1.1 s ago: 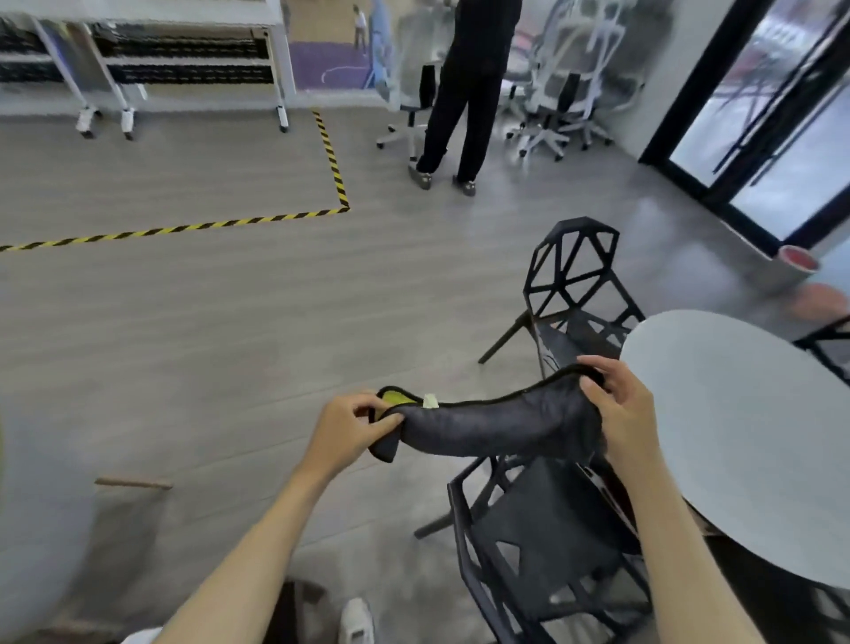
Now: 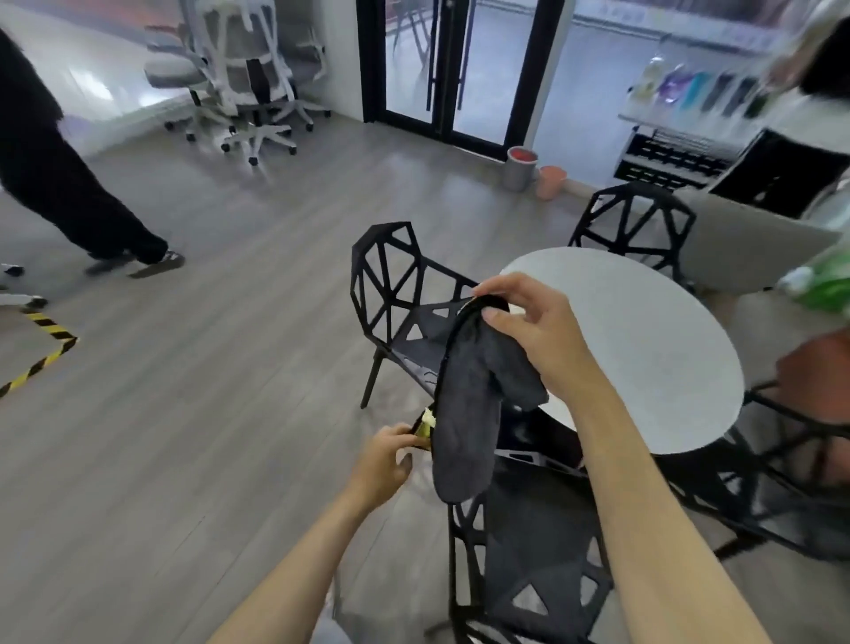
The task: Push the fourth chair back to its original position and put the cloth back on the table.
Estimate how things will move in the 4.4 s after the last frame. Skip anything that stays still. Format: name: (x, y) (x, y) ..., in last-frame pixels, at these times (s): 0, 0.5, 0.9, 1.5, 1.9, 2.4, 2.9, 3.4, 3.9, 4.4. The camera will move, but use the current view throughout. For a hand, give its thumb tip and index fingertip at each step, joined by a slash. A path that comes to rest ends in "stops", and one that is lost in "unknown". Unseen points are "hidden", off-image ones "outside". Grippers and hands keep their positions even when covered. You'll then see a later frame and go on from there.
dark gray cloth with yellow lining: (473, 396) (425, 320) (406, 333) (438, 291) (443, 247) (434, 209) (453, 236) (468, 265) (498, 263) (545, 301)
left hand: (405, 461)/(429, 451) (381, 394)/(363, 383) (332, 334)/(300, 325) (379, 256)/(367, 254) (404, 206)/(388, 203) (399, 166)/(379, 164) (421, 191)/(430, 184) (471, 238)/(452, 246) (509, 254)/(500, 264) (538, 314)/(538, 294)
right hand: (486, 313)/(478, 298) (453, 225)/(443, 204) (506, 316)/(503, 297) (535, 311)/(538, 301) (516, 277)/(523, 282) (505, 248)/(516, 252) (535, 269)/(531, 262) (492, 255)/(493, 255) (487, 258)/(515, 245) (560, 302)/(577, 298)

